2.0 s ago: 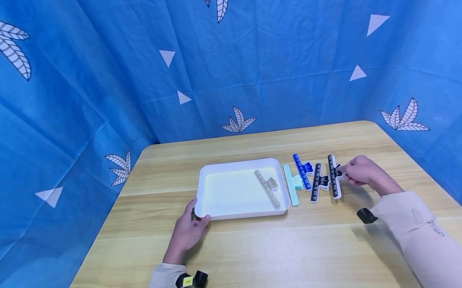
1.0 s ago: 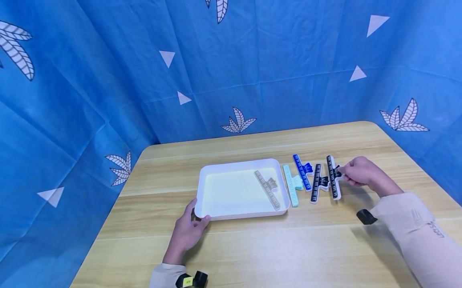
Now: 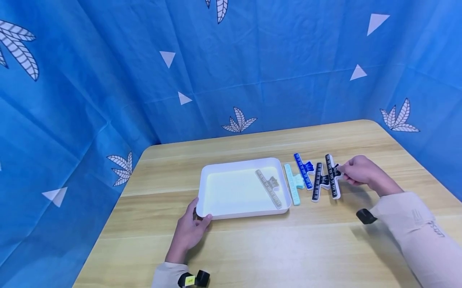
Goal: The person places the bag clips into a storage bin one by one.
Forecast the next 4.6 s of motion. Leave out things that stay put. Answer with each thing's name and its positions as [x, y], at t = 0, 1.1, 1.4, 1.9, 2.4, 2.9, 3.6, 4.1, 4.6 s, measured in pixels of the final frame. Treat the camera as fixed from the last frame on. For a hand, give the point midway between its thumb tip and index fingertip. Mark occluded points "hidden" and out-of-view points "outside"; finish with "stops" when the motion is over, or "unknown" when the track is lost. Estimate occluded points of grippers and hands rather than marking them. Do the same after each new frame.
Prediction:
black and white bag clip: [332, 175] [329, 174] [328, 171] [325, 170] [323, 169] [320, 170] [315, 170] [308, 170] [303, 169]
right hand: [339, 174] [336, 172] [335, 170] [332, 168] [331, 167] [327, 168] [321, 168] [314, 167] [309, 166]

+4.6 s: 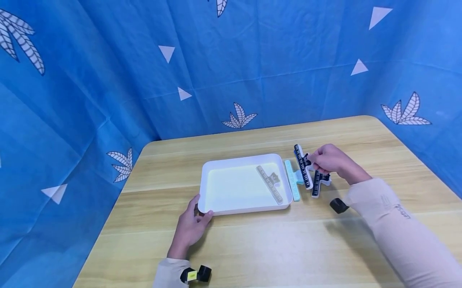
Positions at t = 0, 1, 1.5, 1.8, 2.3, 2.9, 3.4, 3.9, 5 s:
black and white bag clip: [303, 166] [294, 165] [291, 167] [290, 167] [285, 168] [281, 169] [277, 169] [275, 171] [272, 174]
right hand: [309, 163] [300, 162] [296, 164] [293, 163] [290, 163] [284, 164] [281, 165] [278, 167] [274, 169]

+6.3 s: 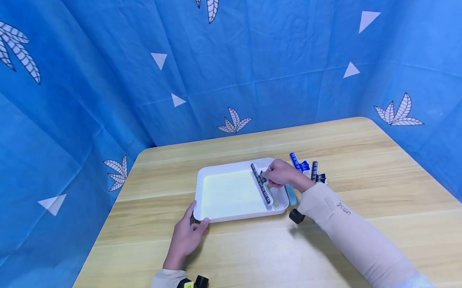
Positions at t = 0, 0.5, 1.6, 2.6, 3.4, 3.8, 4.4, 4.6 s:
black and white bag clip: [261, 183] [261, 184] [257, 185] [257, 188] stops
right hand: [263, 179] [262, 179] [258, 181] [260, 184] [259, 188] [261, 188] [262, 186] [264, 182]

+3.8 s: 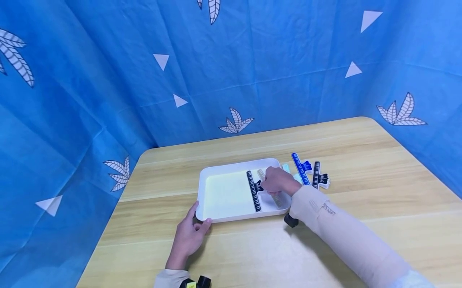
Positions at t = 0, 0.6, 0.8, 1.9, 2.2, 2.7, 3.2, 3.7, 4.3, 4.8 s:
right hand: [263, 189] [264, 186] [266, 182] [303, 172] [315, 173] [327, 176] [327, 179] [324, 181] [324, 180] [325, 177]

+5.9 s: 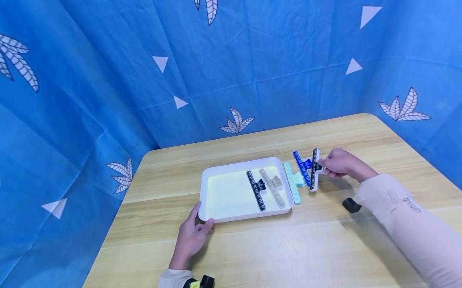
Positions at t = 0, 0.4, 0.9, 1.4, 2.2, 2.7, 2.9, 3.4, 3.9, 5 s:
black and white bag clip: [315, 169] [312, 168] [308, 167] [303, 167] [293, 168] [288, 169] [286, 169] [281, 170] [276, 171] [267, 174]
right hand: [320, 168] [317, 167] [313, 166] [307, 165] [297, 165] [292, 167] [290, 166] [284, 167] [280, 168] [270, 171]

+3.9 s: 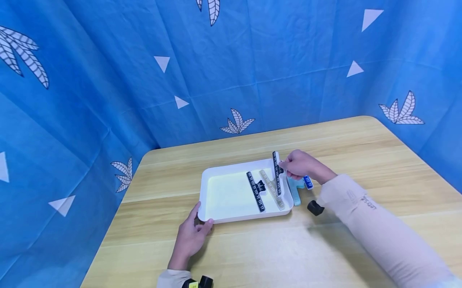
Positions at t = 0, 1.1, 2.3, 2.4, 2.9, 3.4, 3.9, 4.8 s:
black and white bag clip: [277, 173] [268, 175] [258, 178] [257, 179] [254, 181] [251, 183] [250, 185] [245, 190]
right hand: [281, 170] [270, 172] [260, 176] [259, 176] [256, 177] [252, 178] [250, 179] [244, 184]

